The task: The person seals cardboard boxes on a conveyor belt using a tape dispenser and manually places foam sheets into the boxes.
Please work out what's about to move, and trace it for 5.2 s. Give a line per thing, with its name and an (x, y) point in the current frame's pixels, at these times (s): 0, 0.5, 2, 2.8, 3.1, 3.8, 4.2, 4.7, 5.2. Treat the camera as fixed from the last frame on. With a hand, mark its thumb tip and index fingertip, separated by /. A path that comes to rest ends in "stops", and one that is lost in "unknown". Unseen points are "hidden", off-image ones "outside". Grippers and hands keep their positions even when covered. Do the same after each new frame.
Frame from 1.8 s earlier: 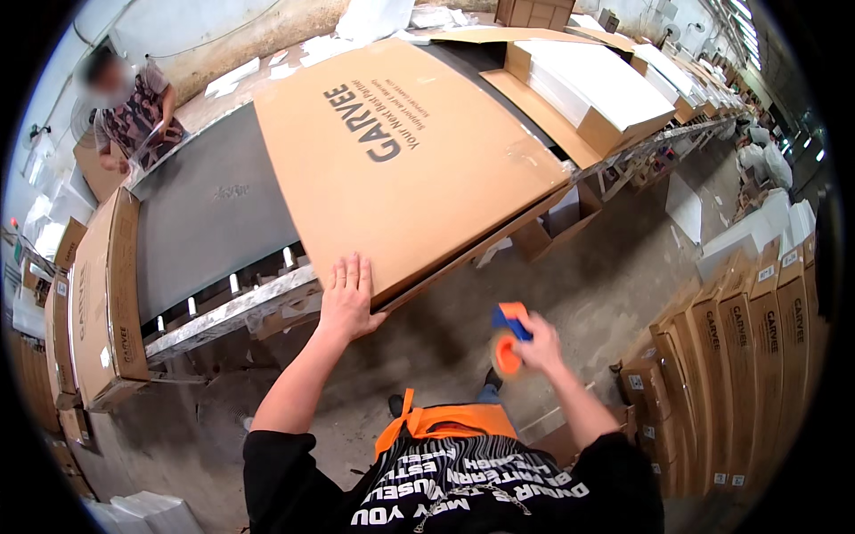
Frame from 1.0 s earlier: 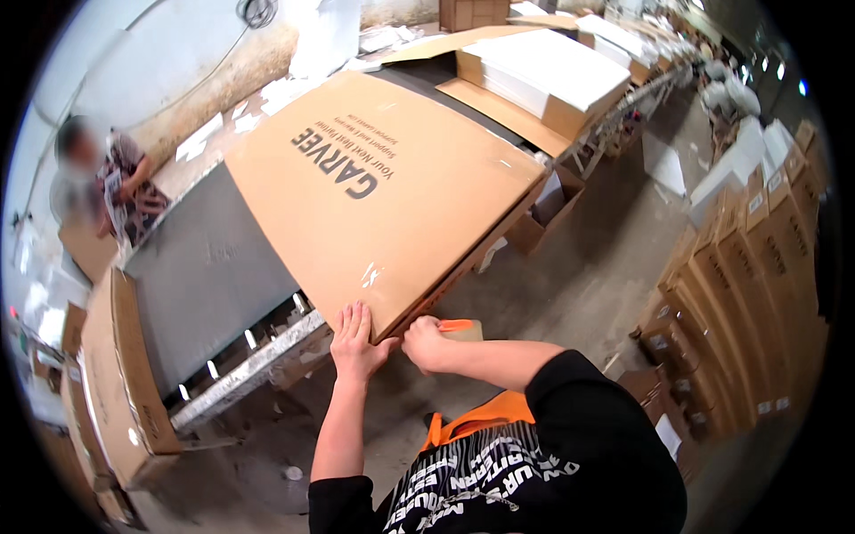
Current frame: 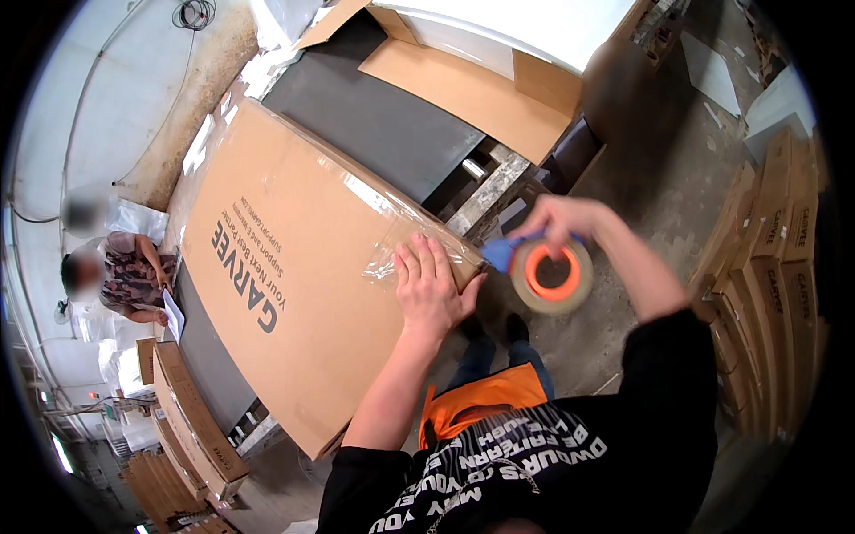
blue and orange tape dispenser: (545, 270) (449, 371) (373, 467) (353, 471) (364, 459) (420, 484) (546, 456) (566, 302) (540, 340)
large GARVEE cardboard box: (314, 267) (327, 270) (327, 270) (327, 270) (327, 270) (329, 315) (344, 305) (354, 284) (356, 264)
left hand: (477, 277)/(430, 241) (484, 296)/(469, 285) (338, 445)/(353, 432) (338, 439)/(353, 443) (340, 444)/(353, 448) (365, 447)/(373, 431) (484, 313)/(514, 286) (497, 305)/(468, 233) (508, 308)/(469, 262)
right hand: (554, 259)/(519, 251) (462, 375)/(465, 332) (386, 464)/(391, 436) (358, 467)/(361, 446) (373, 458)/(379, 434) (422, 486)/(427, 470) (542, 459)/(561, 435) (565, 299)/(545, 270) (531, 347)/(504, 339)

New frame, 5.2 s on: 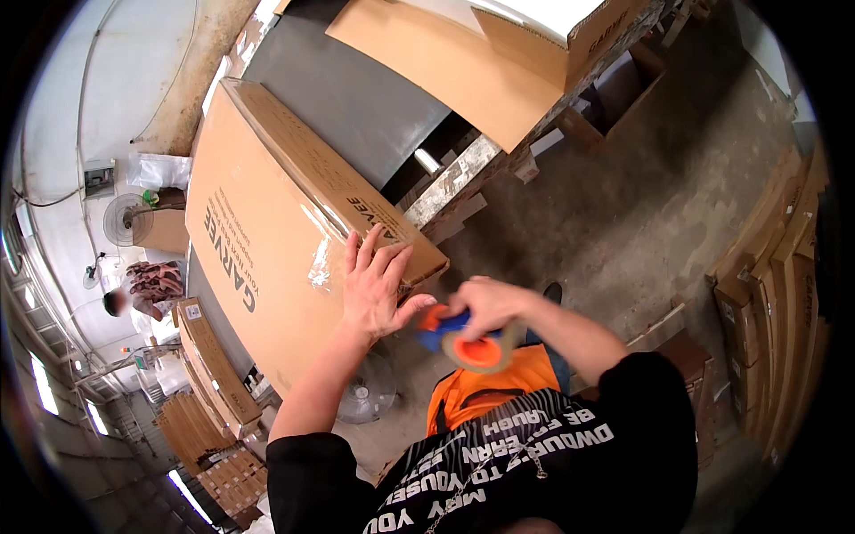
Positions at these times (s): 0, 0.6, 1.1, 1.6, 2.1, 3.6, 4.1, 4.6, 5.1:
blue and orange tape dispenser: (469, 340) (452, 217) (403, 331) (657, 242) (738, 218) hidden hidden hidden hidden
large GARVEE cardboard box: (287, 247) (280, 232) (273, 208) (266, 218) (240, 154) stops
white foam sheet: (541, 13) (541, 13) (541, 13) (541, 13) outside outside outside outside outside
left hand: (437, 301)/(401, 242) (423, 292)/(374, 221) (409, 275)/(397, 252) (399, 212)/(386, 196) outside outside outside (511, 23)/(442, 25) outside
right hand: (469, 337)/(445, 321) (452, 210)/(423, 189) (422, 352)/(398, 340) (649, 252)/(663, 226) (735, 224)/(747, 214) unknown

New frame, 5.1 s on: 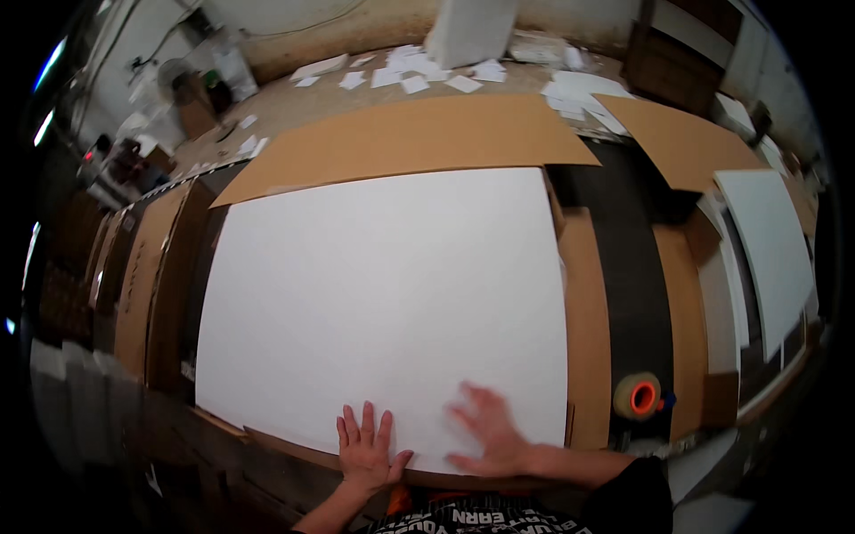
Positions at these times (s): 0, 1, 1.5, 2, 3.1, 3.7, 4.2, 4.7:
blue and orange tape dispenser: (643, 398) (643, 398) (643, 398) (643, 398) (643, 398) (643, 398) (610, 390) (564, 449)
large GARVEE cardboard box: (387, 300) (394, 271) (372, 294) (419, 310) (412, 310) (429, 278) (432, 266) (418, 264)
white foam sheet: (387, 310) (373, 328) (373, 328) (373, 328) hidden hidden hidden hidden
left hand: (408, 447)/(379, 414) (412, 441)/(392, 405) (438, 445)/(423, 406) (365, 508)/(279, 473) (435, 461)/(466, 415) (420, 460)/(441, 417) (419, 450)/(443, 408) (446, 442)/(463, 398)
right hand: (451, 457)/(449, 409) (590, 197)/(588, 198) (528, 466)/(548, 441) (495, 467)/(511, 446) (497, 451)/(510, 436) (624, 424)/(632, 427) (608, 392)/(619, 396) (560, 447)/(584, 421)

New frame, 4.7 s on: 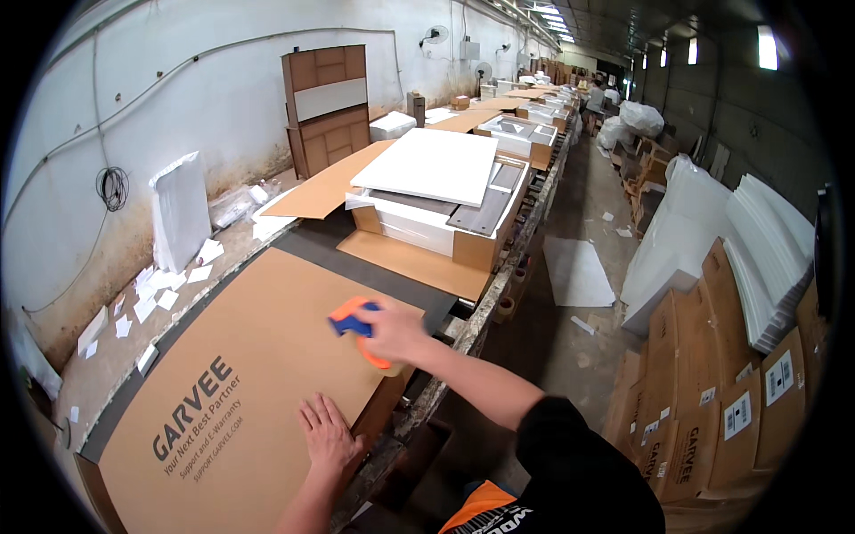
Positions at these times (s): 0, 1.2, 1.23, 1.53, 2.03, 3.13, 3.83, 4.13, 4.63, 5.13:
blue and orange tape dispenser: (366, 331) (455, 491) (455, 494) (264, 515) outside (221, 508) (221, 508) (221, 508) (228, 514) hidden
large GARVEE cardboard box: (254, 400) (254, 400) (254, 400) (254, 400) (254, 400) hidden outside outside stops
left hand: (360, 437)/(323, 398) (308, 520)/(265, 479) outside/(255, 494) outside/(261, 507) outside/(264, 514) unknown
right hand: (368, 337)/(361, 316) (457, 489)/(451, 470) (465, 491)/(459, 472) (273, 519)/(250, 482) outside outside outside outside/(290, 521) (254, 488)/(238, 454) outside

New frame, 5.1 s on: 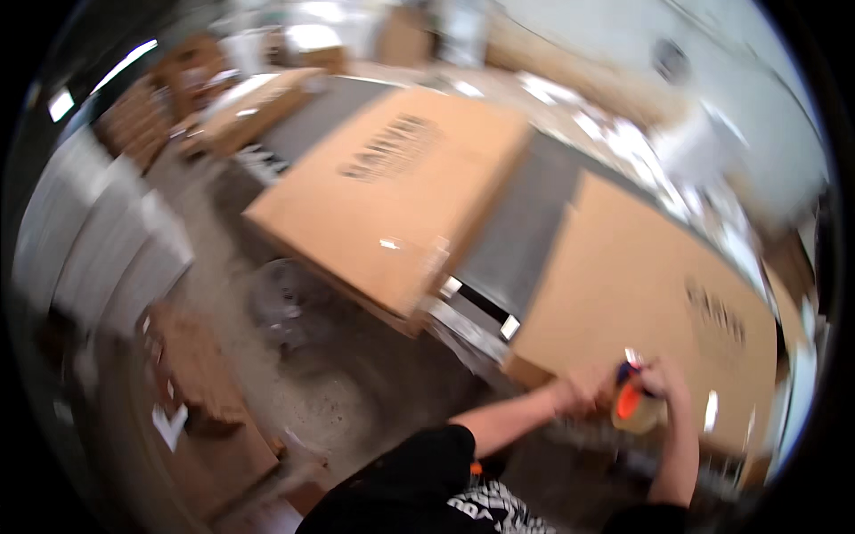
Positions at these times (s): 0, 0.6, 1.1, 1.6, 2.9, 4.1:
blue and orange tape dispenser: (633, 396) (566, 457) (649, 464) (698, 395) (678, 469) (698, 424)
left hand: (596, 394)/(605, 372) (567, 407)/(603, 352) (571, 404)/(607, 357) (578, 401)/(612, 353) (642, 444)/(643, 446) (517, 376)/(510, 372)
right hand: (631, 367)/(635, 359) (553, 464)/(562, 457) (639, 463)/(639, 455) (690, 388)/(693, 361) (663, 484)/(681, 463) (690, 443)/(683, 422)

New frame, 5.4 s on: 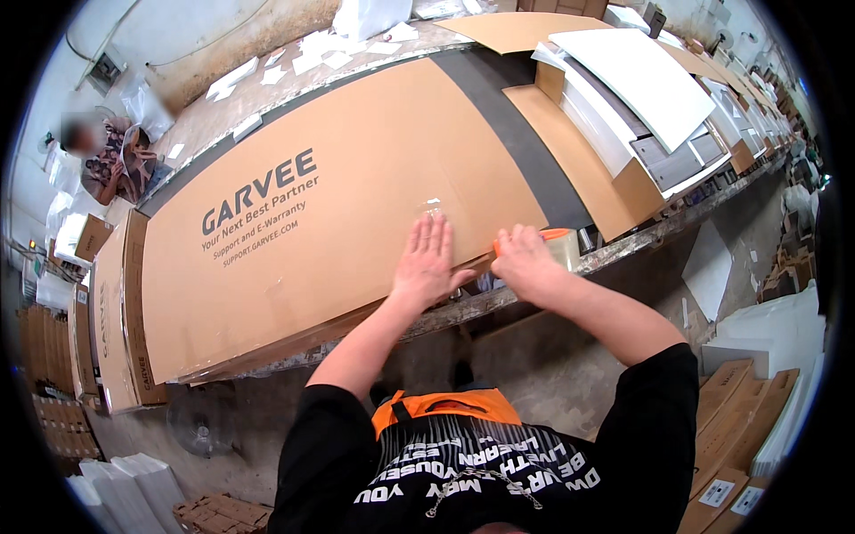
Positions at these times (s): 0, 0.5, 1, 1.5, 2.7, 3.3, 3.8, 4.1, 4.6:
blue and orange tape dispenser: (545, 248) (555, 285) (378, 300) (300, 312) (231, 323) stops
large GARVEE cardboard box: (341, 220) (341, 220) (314, 234) (321, 205) (337, 240) (329, 256) (305, 239) (298, 250) (289, 245)
left hand: (466, 269)/(444, 221) (494, 262)/(468, 211) (236, 367)/(198, 338) (196, 317)/(176, 278) (327, 286)/(318, 260) (301, 373)/(264, 334) (284, 373)/(267, 354) (278, 374)/(262, 354) (322, 409)/(298, 368)
right hand: (520, 278)/(517, 267) (535, 308)/(538, 295) (461, 274)/(456, 224) (406, 308)/(411, 281) (402, 94)/(415, 96) (446, 181)/(449, 184) (411, 342)/(440, 319) (441, 326)/(442, 304) (452, 332)/(439, 317)

